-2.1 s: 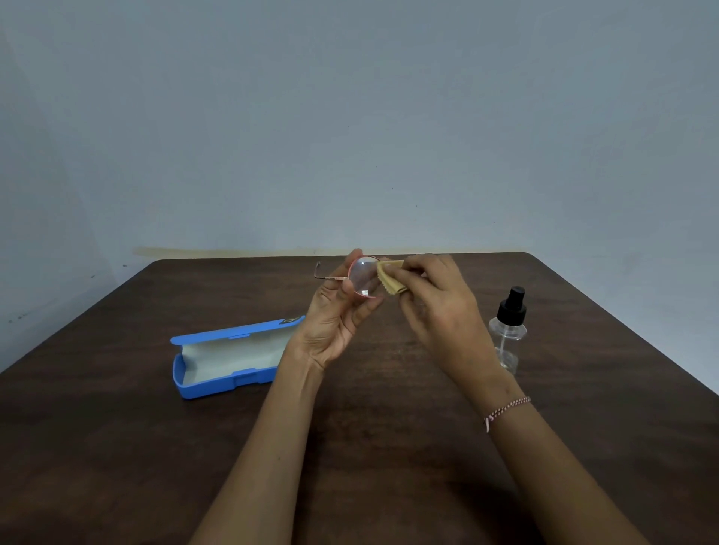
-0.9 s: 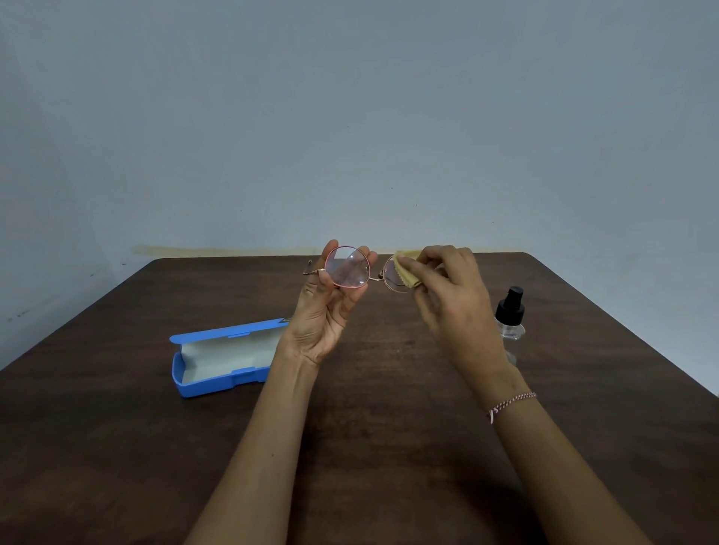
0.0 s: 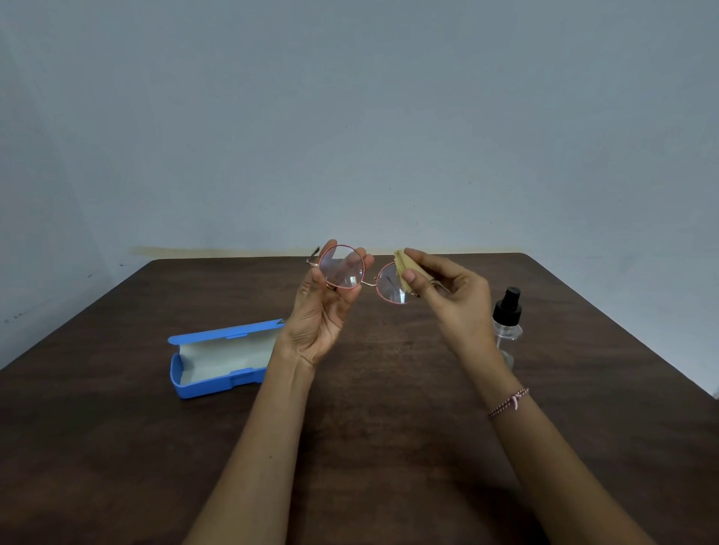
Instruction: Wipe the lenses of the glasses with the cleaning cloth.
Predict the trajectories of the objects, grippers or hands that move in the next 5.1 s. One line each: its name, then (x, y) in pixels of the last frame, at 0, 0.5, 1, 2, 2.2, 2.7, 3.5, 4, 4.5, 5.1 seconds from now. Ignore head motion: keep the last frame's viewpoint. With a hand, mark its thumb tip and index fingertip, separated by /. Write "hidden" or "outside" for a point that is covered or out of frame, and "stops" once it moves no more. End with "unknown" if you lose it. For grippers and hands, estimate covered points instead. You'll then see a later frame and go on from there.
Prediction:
yellow cleaning cloth: (407, 270) (406, 273) (406, 275) (412, 282) (412, 282) (408, 283) (411, 279) (394, 284) (389, 280) (382, 277)
left hand: (329, 270)/(345, 241) (383, 283)/(383, 256) (384, 282)/(393, 261) (391, 287)/(400, 264) (390, 286)/(399, 266) (384, 289)/(393, 271) (391, 285)/(400, 257) (372, 279)/(382, 267) (376, 281)/(388, 265) (383, 292)/(396, 277)
right hand: (405, 273)/(409, 249) (404, 273)/(407, 259) (399, 277)/(405, 256) (398, 282)/(398, 261) (400, 282)/(400, 261) (399, 286)/(397, 265) (405, 282)/(404, 261) (391, 291)/(391, 268) (393, 289)/(391, 266) (391, 288)/(384, 267)

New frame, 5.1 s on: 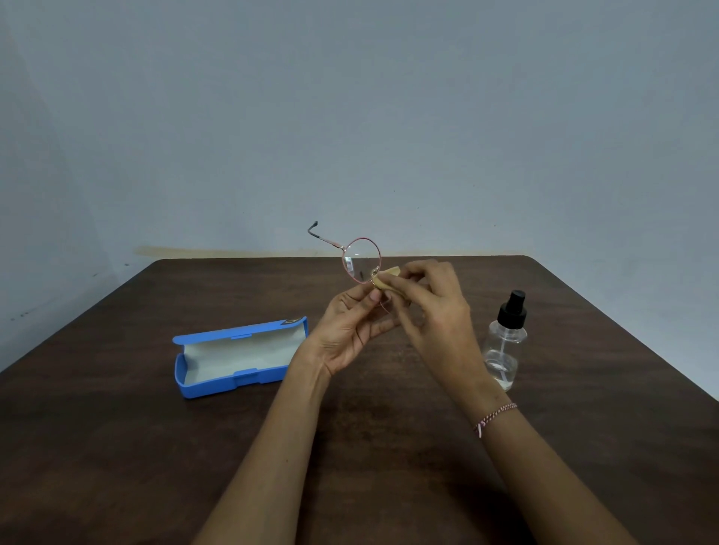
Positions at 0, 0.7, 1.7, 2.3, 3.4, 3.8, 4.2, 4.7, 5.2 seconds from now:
round pink wire-frame glasses: (374, 281) (371, 279) (354, 275) (360, 278) (349, 269) (345, 267) (343, 267) (356, 272) (364, 276)
yellow cleaning cloth: (386, 279) (402, 279) (392, 288) (403, 287) (378, 286) (392, 291) (396, 293) (399, 283) (391, 280)
left hand: (387, 293)/(400, 278) (384, 291)/(396, 269) (369, 282)/(383, 264) (375, 289)/(387, 269) (364, 274)/(369, 257) (358, 269)/(364, 253) (356, 270)/(363, 254) (367, 278)/(378, 260) (376, 284)/(387, 266)
right hand: (396, 289)/(388, 269) (404, 282)/(404, 262) (392, 291)/(390, 273) (398, 289)/(400, 273) (386, 296)/(378, 275) (397, 293)/(390, 273) (398, 296)/(393, 278) (399, 285)/(399, 265) (394, 288)/(395, 269)

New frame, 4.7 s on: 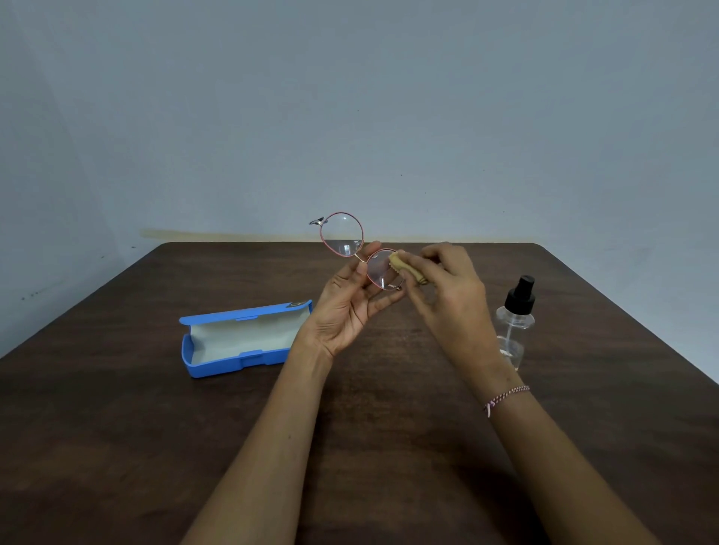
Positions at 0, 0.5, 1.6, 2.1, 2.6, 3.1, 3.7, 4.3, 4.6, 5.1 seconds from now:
round pink wire-frame glasses: (363, 255) (371, 258) (370, 260) (376, 260) (373, 257) (366, 259) (362, 266) (362, 272) (364, 272) (359, 265)
yellow cleaning cloth: (406, 266) (398, 263) (395, 261) (397, 272) (399, 270) (388, 273) (385, 274) (378, 270) (383, 270) (382, 276)
left hand: (374, 261)/(385, 244) (383, 267)/(394, 249) (384, 270)/(394, 249) (389, 276)/(398, 256) (387, 272)/(393, 250) (381, 279)/(387, 254) (377, 283)/(386, 254) (385, 286)/(391, 248) (384, 286)/(390, 245) (381, 275)/(386, 248)
right hand: (406, 268)/(406, 248) (401, 271)/(402, 252) (403, 274)/(397, 251) (398, 280)/(392, 260) (393, 281)/(399, 263) (383, 287)/(393, 272) (381, 285)/(387, 268) (401, 278)/(386, 258) (405, 276)/(391, 256) (386, 283)/(379, 261)

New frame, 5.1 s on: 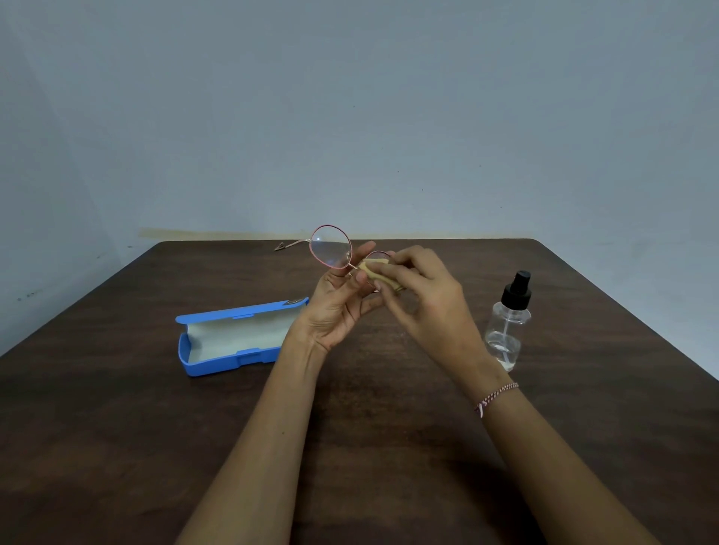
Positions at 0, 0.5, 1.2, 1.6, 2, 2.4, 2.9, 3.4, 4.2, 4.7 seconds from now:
round pink wire-frame glasses: (354, 263) (338, 254) (345, 257) (359, 263) (365, 266) (346, 256) (345, 255) (344, 254) (348, 253) (362, 263)
yellow cleaning cloth: (377, 273) (374, 279) (396, 283) (399, 274) (387, 266) (390, 281) (397, 276) (373, 311) (378, 376) (378, 376)
left hand: (376, 273)/(381, 245) (358, 261)/(366, 235) (365, 263)/(373, 240) (378, 273)/(385, 249) (382, 279)/(391, 254) (364, 258)/(371, 237) (362, 261)/(377, 242) (363, 260)/(370, 239) (368, 261)/(374, 239) (383, 273)/(391, 253)
right hand: (381, 280)/(374, 258) (380, 289)/(369, 271) (390, 280)/(388, 266) (395, 276)/(391, 259) (396, 271)/(391, 252) (386, 282)/(383, 266) (398, 276)/(394, 262) (371, 312)/(362, 299) (367, 352)/(372, 352) (400, 280)/(397, 301)

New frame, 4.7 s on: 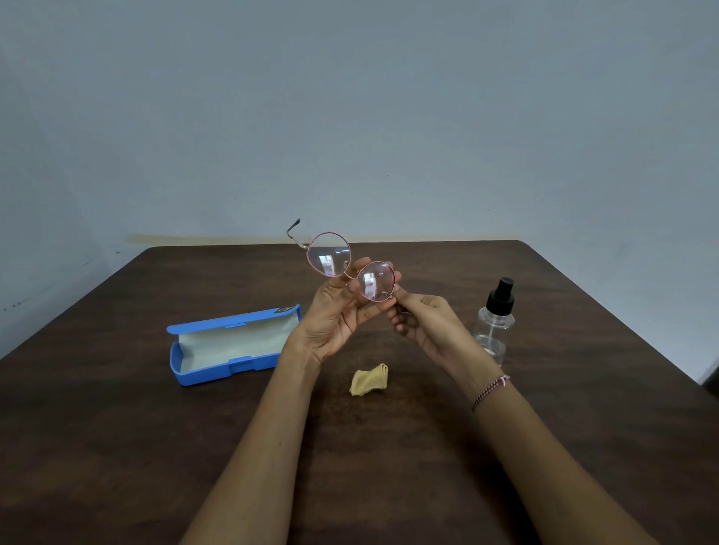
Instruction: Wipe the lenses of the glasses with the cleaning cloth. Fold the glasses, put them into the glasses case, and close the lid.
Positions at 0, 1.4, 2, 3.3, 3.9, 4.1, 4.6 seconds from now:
round pink wire-frame glasses: (352, 272) (384, 310) (387, 333) (385, 340) stops
yellow cleaning cloth: (370, 380) (370, 380) (370, 380) (370, 381) (328, 420) (330, 424) (306, 426)
left hand: (371, 283)/(380, 262) (346, 288)/(344, 278) (352, 317)/(345, 318) (360, 371)/(356, 361) (329, 404)/(325, 384) (332, 405)/(324, 382) (307, 381)/(323, 392)
right hand: (390, 287)/(386, 307) (431, 297)/(428, 276) (443, 327)/(433, 328) (371, 374)/(381, 373) (343, 424)/(343, 400) (349, 412)/(359, 385) (318, 424)/(325, 401)

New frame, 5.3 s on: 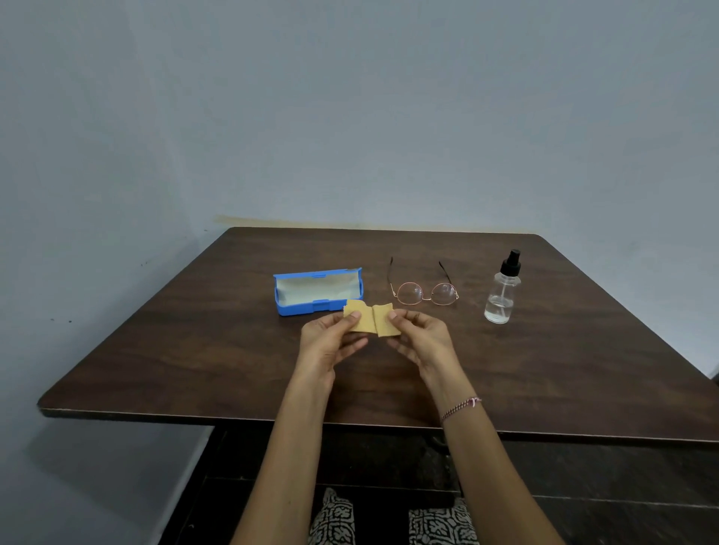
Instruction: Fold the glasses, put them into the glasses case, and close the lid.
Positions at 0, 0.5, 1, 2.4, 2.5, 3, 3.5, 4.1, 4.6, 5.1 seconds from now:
round pink wire-frame glasses: (427, 293) (427, 293) (427, 293) (427, 293) (427, 293) (426, 292) (419, 291) (414, 286) stops
yellow cleaning cloth: (372, 319) (318, 288) (315, 280) (330, 272) stops
left hand: (361, 314)/(360, 314) (291, 291)/(278, 284) (289, 282)/(267, 271) (337, 259)/(325, 245) (359, 264)/(355, 252) (396, 290)/(391, 282) (391, 284)/(390, 286) (379, 280)/(374, 265) (380, 282)/(378, 268) (380, 287)/(381, 274)
right hand: (389, 315)/(391, 314) (352, 286)/(362, 274) (350, 282)/(359, 272) (414, 258)/(417, 254) (428, 264)/(431, 260) (438, 281)/(448, 279) (444, 281)/(439, 287) (441, 283)/(447, 272) (440, 286)/(436, 280) (459, 271)/(442, 274)

